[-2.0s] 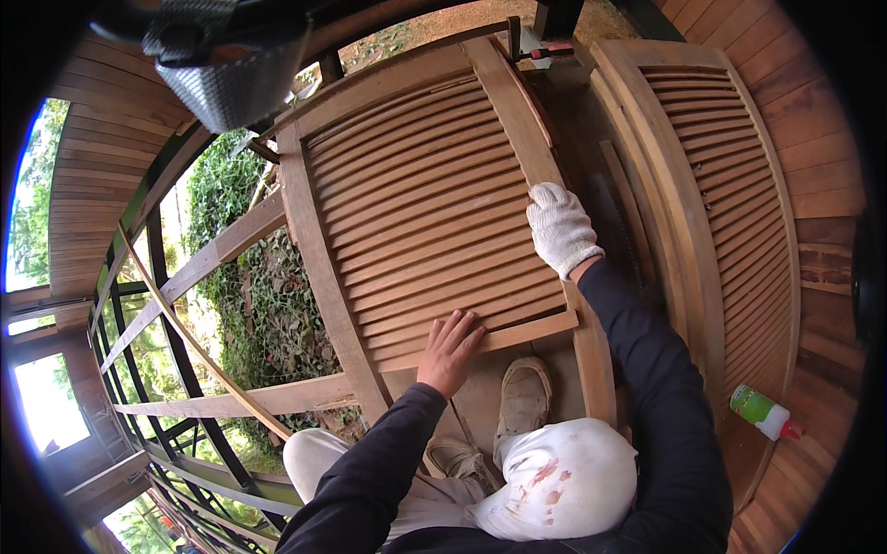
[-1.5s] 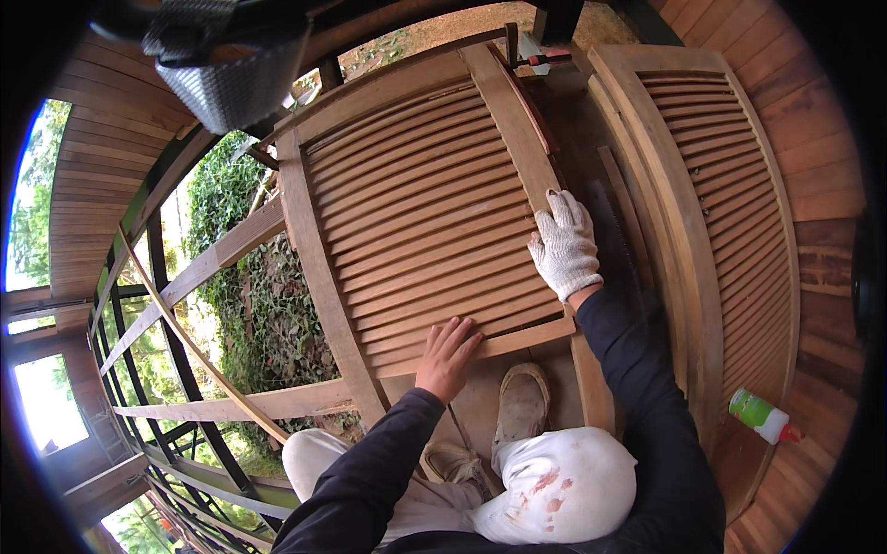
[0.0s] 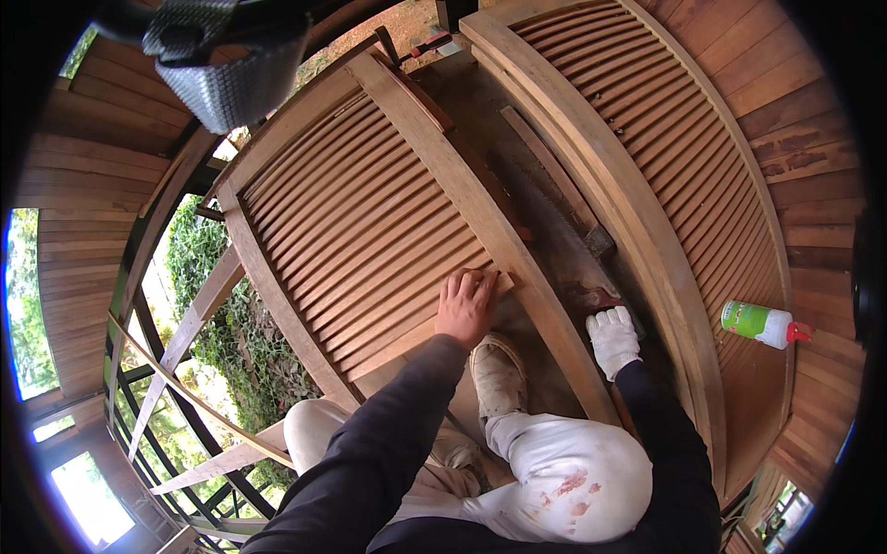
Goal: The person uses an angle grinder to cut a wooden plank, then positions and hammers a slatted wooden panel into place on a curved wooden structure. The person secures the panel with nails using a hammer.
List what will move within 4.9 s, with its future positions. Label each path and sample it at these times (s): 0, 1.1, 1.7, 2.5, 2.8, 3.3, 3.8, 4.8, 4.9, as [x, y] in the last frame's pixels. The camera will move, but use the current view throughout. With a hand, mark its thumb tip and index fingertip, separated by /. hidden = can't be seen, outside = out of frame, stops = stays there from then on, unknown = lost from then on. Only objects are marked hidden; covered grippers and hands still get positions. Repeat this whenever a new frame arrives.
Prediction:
loose wooden slat: [427, 331] [425, 331] [430, 349] [431, 236] [433, 240] [443, 238] [444, 242] [429, 250] [421, 251]
hand saw with red-brown handle: [565, 247] [525, 300] [570, 264] [549, 235] [540, 244] [534, 268] [530, 273] [518, 243] [513, 237]
left hand: [491, 296]/[495, 271] [506, 296]/[495, 274] [520, 325]/[513, 308] [513, 225]/[511, 205] [512, 218]/[506, 211] [504, 211]/[496, 211] [504, 211]/[494, 213] [488, 223]/[477, 207] [484, 225]/[477, 209]
right hand: [597, 333]/[597, 324] [560, 381]/[565, 384] [591, 369]/[597, 365] [564, 341]/[573, 340] [555, 350]/[565, 347] [555, 374]/[564, 371] [555, 379]/[561, 375] [545, 338]/[553, 337] [543, 332]/[548, 334]

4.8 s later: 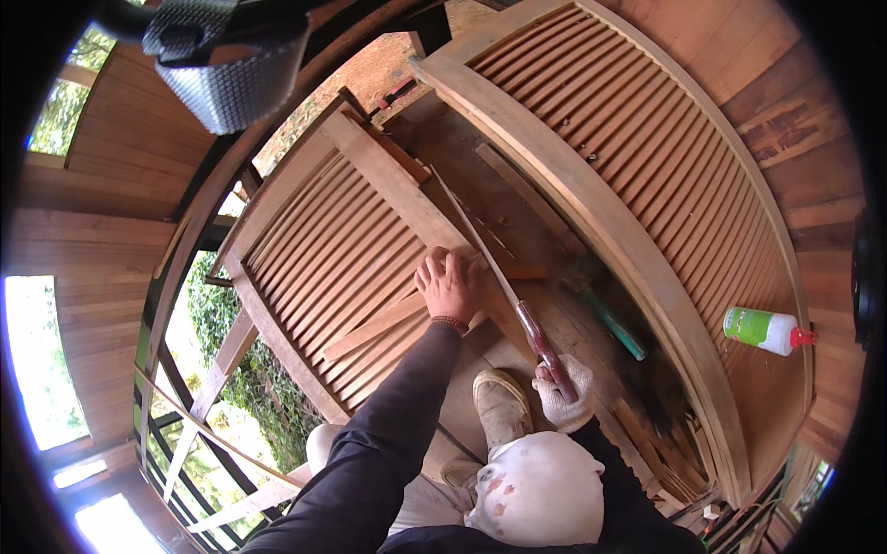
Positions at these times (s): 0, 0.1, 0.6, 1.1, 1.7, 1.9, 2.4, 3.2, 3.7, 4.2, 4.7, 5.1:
loose wooden slat: [420, 301] [413, 302] [420, 303] [419, 301] [418, 302] [419, 302] [420, 301] [422, 301] [418, 301] [421, 297] [418, 297] [399, 326]
hand saw with red-brown handle: [504, 283] [496, 279] [506, 294] [507, 291] [505, 291] [504, 289] [515, 302] [521, 303] [530, 326] [523, 306] [531, 315] [549, 256]
left hand: [473, 267]/[461, 253] [470, 269]/[461, 254] [482, 269]/[475, 254] [483, 270]/[476, 253] [484, 269]/[477, 253] [486, 269]/[480, 253] [484, 268]/[477, 252] [485, 267]/[479, 253] [479, 265]/[473, 252] [484, 265]/[478, 251] [484, 266]/[475, 250] [475, 269]/[478, 260]
right hand: [536, 375]/[543, 374] [532, 370]/[538, 372] [550, 392]/[556, 395] [553, 390]/[556, 392] [554, 395]/[560, 396] [556, 395]/[563, 393] [563, 400]/[568, 399] [574, 405]/[577, 401] [571, 416]/[578, 409] [573, 408]/[578, 405] [585, 409]/[591, 410] [597, 339]/[596, 328]

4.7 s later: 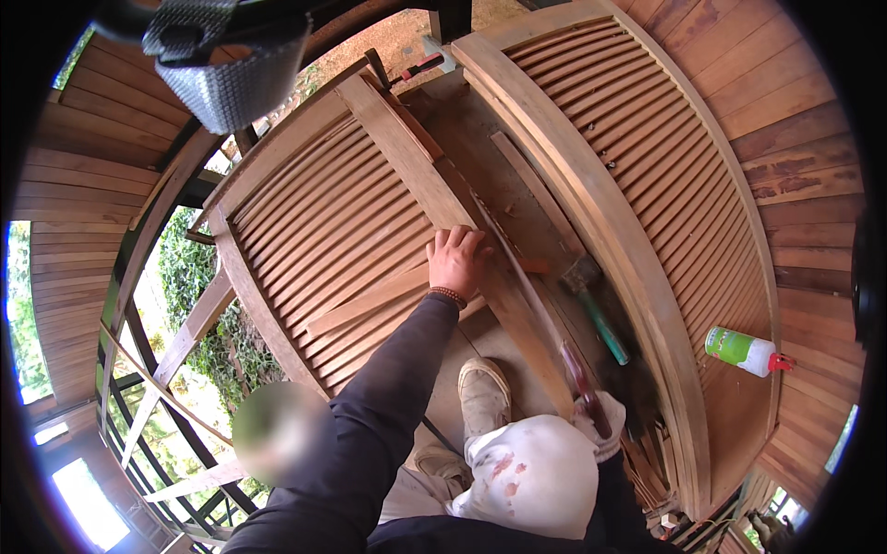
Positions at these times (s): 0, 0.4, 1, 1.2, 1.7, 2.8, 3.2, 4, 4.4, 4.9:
loose wooden slat: [417, 276] [397, 303] [412, 351] [444, 359] [432, 379] [433, 356] [428, 359] [413, 361] stops
hand saw with red-brown handle: [538, 307] [553, 253] [538, 252] stops
green-handled hammer: [595, 312] [595, 312] [595, 312] [595, 312] [595, 312] [595, 312] [595, 312] [597, 308] [609, 323] [567, 356]
left hand: [488, 253]/[482, 236] [483, 255]/[487, 246] [298, 323]/[304, 326] [298, 372]/[293, 367] [372, 388]/[376, 386] [369, 383]/[374, 380] [370, 384]/[375, 381] [469, 340]/[471, 318] [466, 340]/[467, 317] [477, 337]/[476, 311]
right hand: [574, 406]/[579, 407] [586, 340]/[588, 330] [539, 364]/[530, 355] [547, 367]/[541, 360] [513, 367]/[509, 360] [494, 320]/[492, 331] [495, 327]/[492, 340] [604, 337]/[613, 311] [612, 349]/[623, 337] [564, 382]/[575, 370]

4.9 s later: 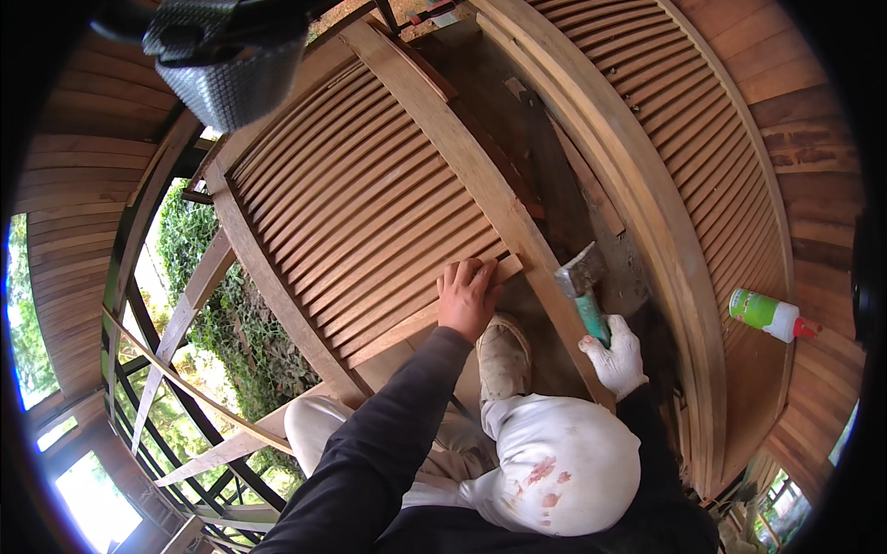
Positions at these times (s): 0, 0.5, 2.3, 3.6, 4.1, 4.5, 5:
green-handled hammer: [590, 312] [569, 280] [607, 285] stops
left hand: [495, 290]/[494, 261] [496, 290]/[495, 262] [501, 306]/[506, 281] [485, 308]/[503, 271] [488, 312]/[501, 278] [517, 273]/[496, 294] [513, 273]/[494, 293]
right hand: [589, 340]/[599, 327] [563, 315]/[577, 282] [602, 309]/[615, 284] [517, 276]/[504, 287] stops

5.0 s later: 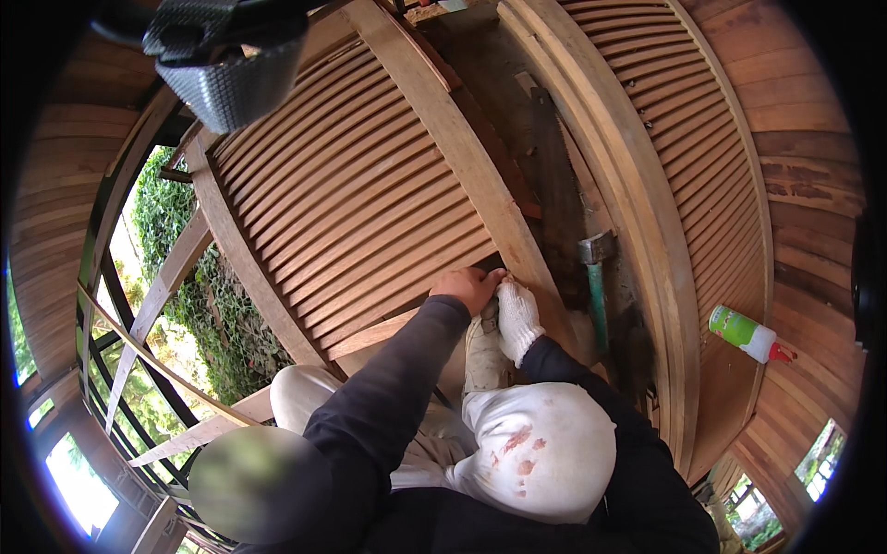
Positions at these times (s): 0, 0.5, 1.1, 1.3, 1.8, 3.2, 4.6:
loose wooden slat: [413, 319] [421, 315] [423, 312] [423, 311] [430, 304] [426, 298] [423, 297]
green-handled hammer: [597, 287] [597, 287] [610, 280] [624, 282] [566, 312] [553, 296] [542, 278]
left hand: [503, 270]/[481, 287] [486, 298]/[484, 281] [465, 290]/[477, 291] [483, 281]/[494, 279] [492, 275]/[502, 272] [488, 268]/[496, 266] [458, 270]/[461, 270]
right hand: [507, 276]/[491, 285] [507, 275]/[497, 288] [607, 292]/[615, 287] [627, 290]/[634, 275] [579, 305]/[577, 300] [564, 289]/[573, 285] [556, 272]/[561, 269]

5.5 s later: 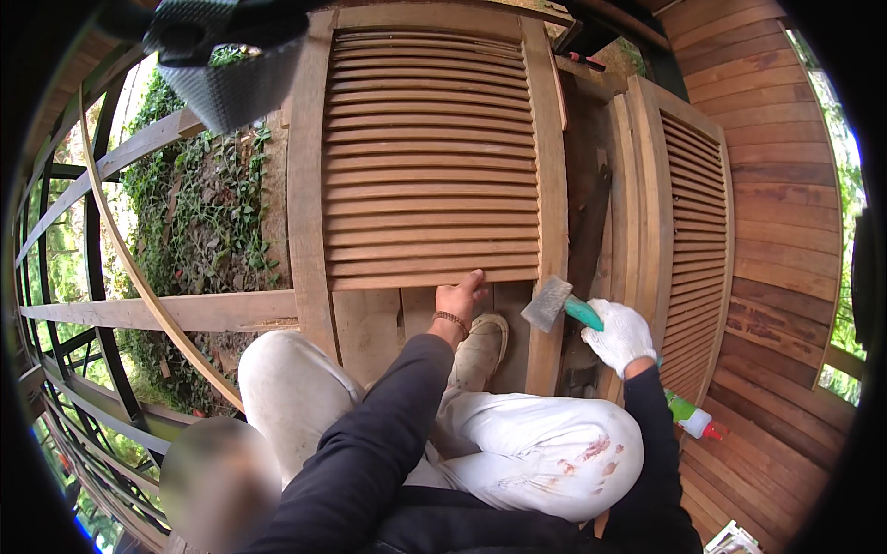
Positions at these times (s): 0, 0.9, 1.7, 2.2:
green-handled hammer: [585, 314] [572, 325] [574, 323] [576, 331]
left hand: [479, 270]/[476, 268] [479, 269]/[481, 272] [478, 271]/[479, 276] [455, 300]/[464, 292]
right hand: [588, 330]/[593, 318] [553, 324]/[561, 325] [556, 324]/[562, 325] [561, 336]/[571, 338]

